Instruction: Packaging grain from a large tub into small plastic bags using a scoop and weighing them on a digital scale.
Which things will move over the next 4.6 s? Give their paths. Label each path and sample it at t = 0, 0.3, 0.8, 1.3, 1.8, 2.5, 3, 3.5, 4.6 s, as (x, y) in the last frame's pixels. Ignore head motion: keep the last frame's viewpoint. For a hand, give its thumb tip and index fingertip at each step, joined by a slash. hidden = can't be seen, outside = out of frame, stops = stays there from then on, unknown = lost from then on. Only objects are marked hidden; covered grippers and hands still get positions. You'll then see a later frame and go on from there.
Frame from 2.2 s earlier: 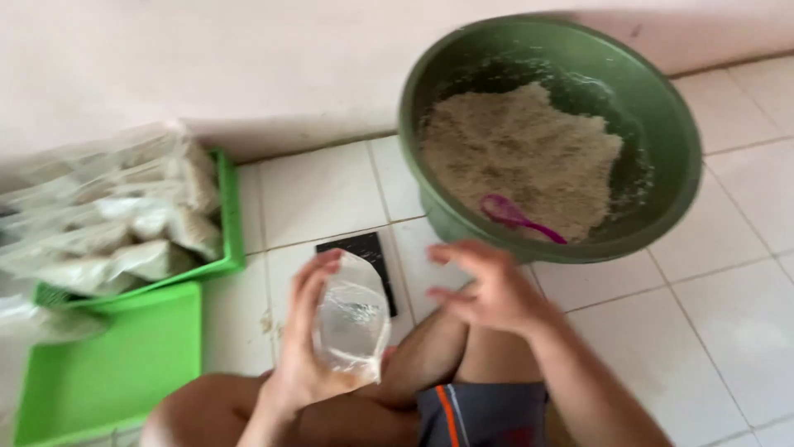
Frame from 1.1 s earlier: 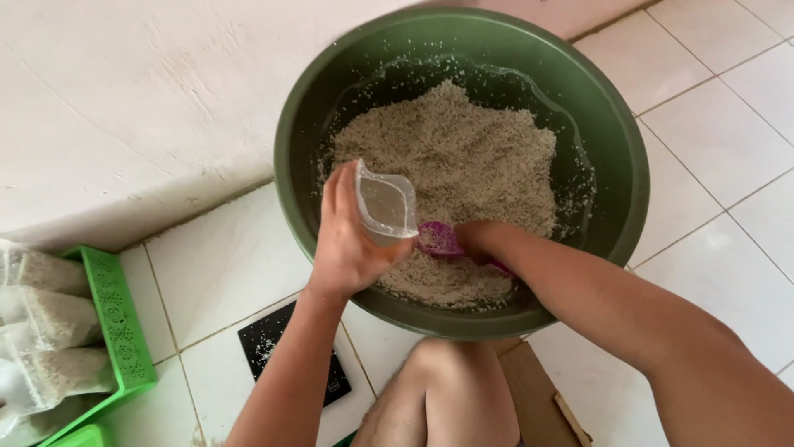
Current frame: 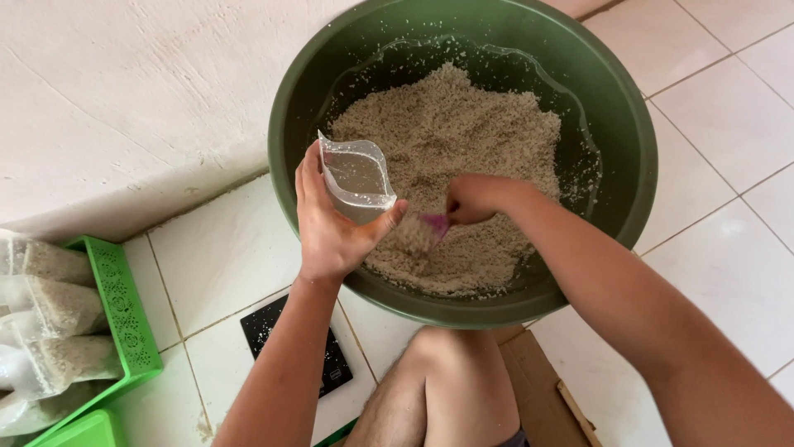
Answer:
small clear zip bag: (356, 179) (357, 177) (373, 182) (377, 182) (386, 184) (383, 186) (367, 174) (394, 187) (394, 193)
purple plastic scoop: (433, 225) (465, 157) (456, 160) (436, 136) (403, 163) (459, 177) (481, 182) (480, 151) (456, 187)
left hand: (409, 208)/(319, 144) (408, 207)/(317, 145) (419, 216)/(332, 144) (421, 219)/(335, 149) (419, 217)/(348, 147) (414, 215)/(347, 157) (410, 202)/(336, 146) (426, 225)/(360, 155) (420, 232)/(357, 161)
right hand: (451, 221)/(459, 224) (487, 161)/(508, 180) (479, 159)/(501, 183) (475, 152)/(479, 166) (445, 185)/(456, 175) (517, 164)/(518, 168) (500, 173)/(523, 185) (527, 158)/(520, 163) (481, 175)/(483, 181)

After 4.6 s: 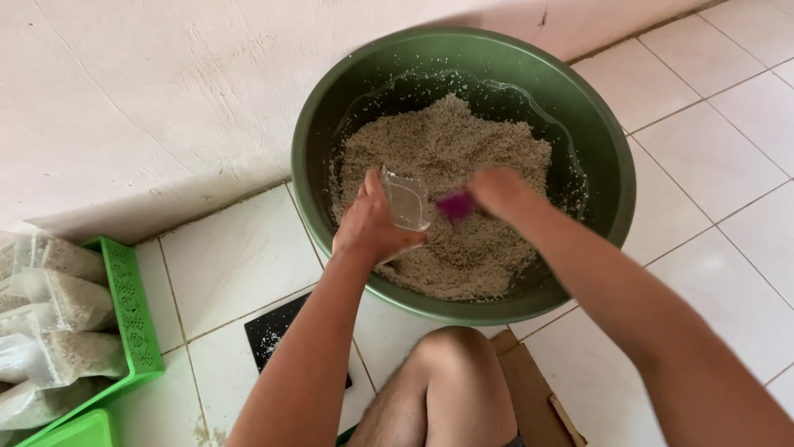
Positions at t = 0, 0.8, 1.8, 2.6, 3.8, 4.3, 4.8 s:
purple plastic scoop: (459, 204) (478, 153) (445, 203) (495, 173) (477, 156) (470, 248) (489, 197)
left hand: (428, 239)/(373, 175) (432, 239)/(366, 159) stops
right hand: (483, 194)/(484, 199) (515, 167)/(510, 173) (466, 215)/(463, 223) (521, 177)/(522, 193) (519, 185)/(534, 194) (483, 248)/(503, 253) (511, 203)/(520, 212)

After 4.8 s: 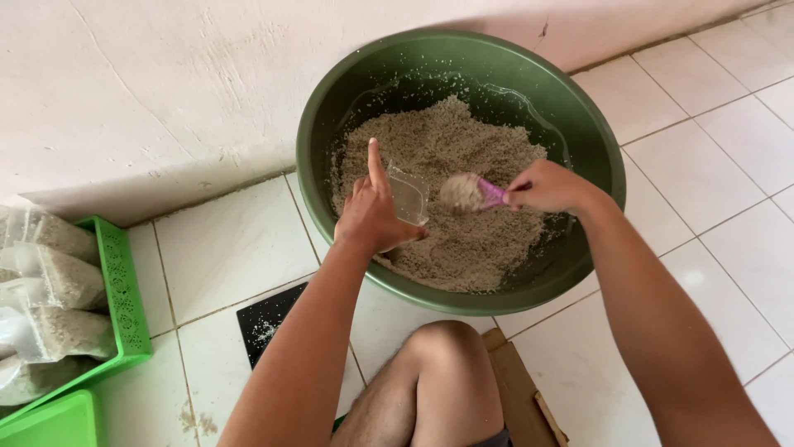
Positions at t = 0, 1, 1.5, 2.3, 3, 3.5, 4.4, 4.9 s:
purple plastic scoop: (484, 194) (429, 185) (454, 200) (482, 178) (451, 176) (465, 191) (480, 191) (466, 166)
right hand: (505, 200)/(512, 210) (466, 210)/(466, 207) (480, 200)/(485, 207) (513, 187)/(517, 197) (487, 186)/(482, 203) (494, 196)/(498, 195) (515, 197)/(518, 210) (511, 180)/(502, 186)

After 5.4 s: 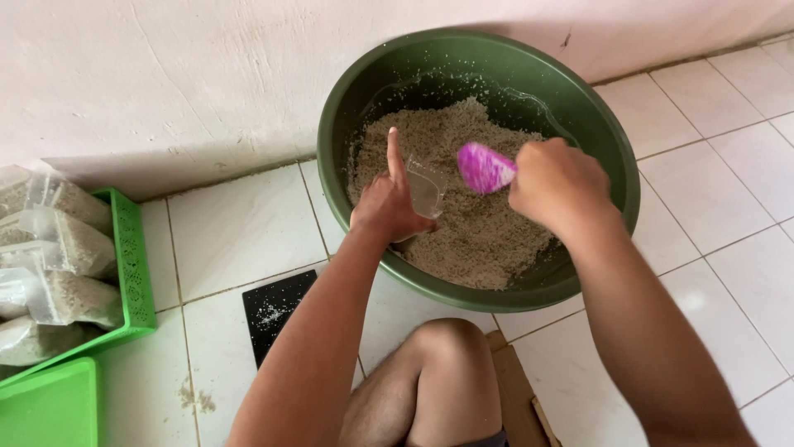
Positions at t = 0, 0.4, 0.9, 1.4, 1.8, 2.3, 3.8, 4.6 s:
purple plastic scoop: (494, 169) (444, 243) (493, 180) (450, 174) (483, 194) (459, 233) (476, 158) (454, 211)
right hand: (527, 188)/(536, 188) (472, 238)/(480, 241) (530, 192)/(521, 197) (485, 196)/(486, 194) (514, 196)/(512, 193) (468, 229)/(479, 237) (510, 188)/(522, 197) (467, 216)/(473, 216)

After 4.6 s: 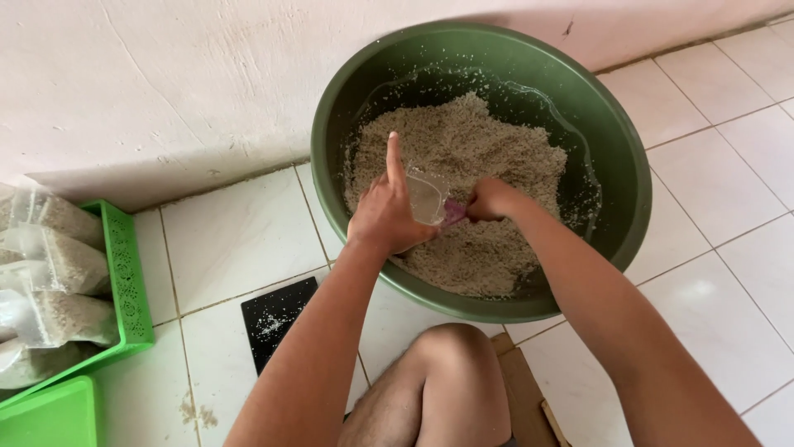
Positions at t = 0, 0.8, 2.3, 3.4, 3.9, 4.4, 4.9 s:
small clear zip bag: (426, 200) (425, 199) (428, 197) (440, 189) (437, 187) (449, 170) (331, 199)
purple plastic scoop: (454, 211) (493, 171) (470, 246) stops
left hand: (434, 229)/(389, 141) (435, 231)/(387, 139) (393, 196)/(392, 155) (404, 188)/(408, 191) (401, 196)/(400, 199) (406, 169)/(413, 172) (238, 231)/(247, 219)
right hand: (468, 217)/(474, 216) (527, 197)/(520, 191) (458, 205)/(456, 203) (470, 183)/(471, 179) (470, 188)/(465, 186) (487, 166)/(483, 165) (392, 190)/(394, 189)

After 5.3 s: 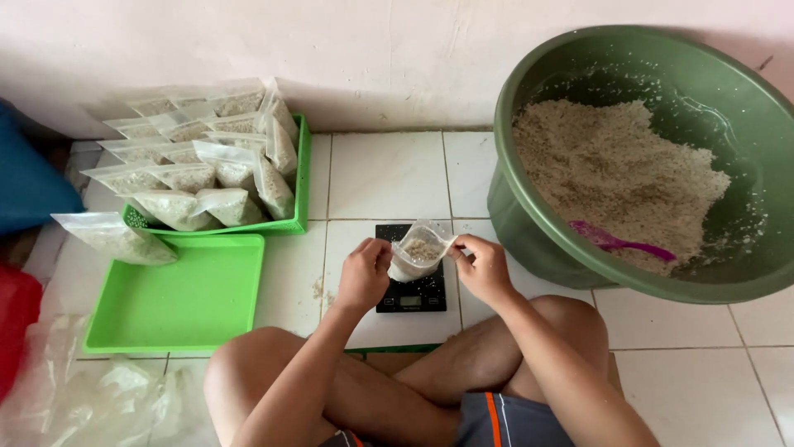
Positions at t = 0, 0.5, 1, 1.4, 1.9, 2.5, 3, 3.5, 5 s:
purple plastic scoop: (614, 242) (614, 242) (614, 242) (614, 242) (614, 242) (603, 248) (603, 191) (599, 202) (564, 194)
left hand: (386, 255)/(390, 256) (390, 261)/(392, 259) (396, 268)/(398, 263) (394, 272)/(398, 264) (367, 266)/(377, 250) (367, 249)/(360, 238) (371, 243)/(364, 235) (375, 239)/(367, 228) (402, 273)/(417, 248)
right hand: (447, 245)/(448, 249) (448, 259)/(447, 255) (447, 268)/(447, 256) (444, 274)/(449, 251) (633, 198)/(630, 190) (633, 265)/(634, 272) (631, 189)/(622, 201) (628, 205)/(628, 215) (599, 216)/(600, 232)

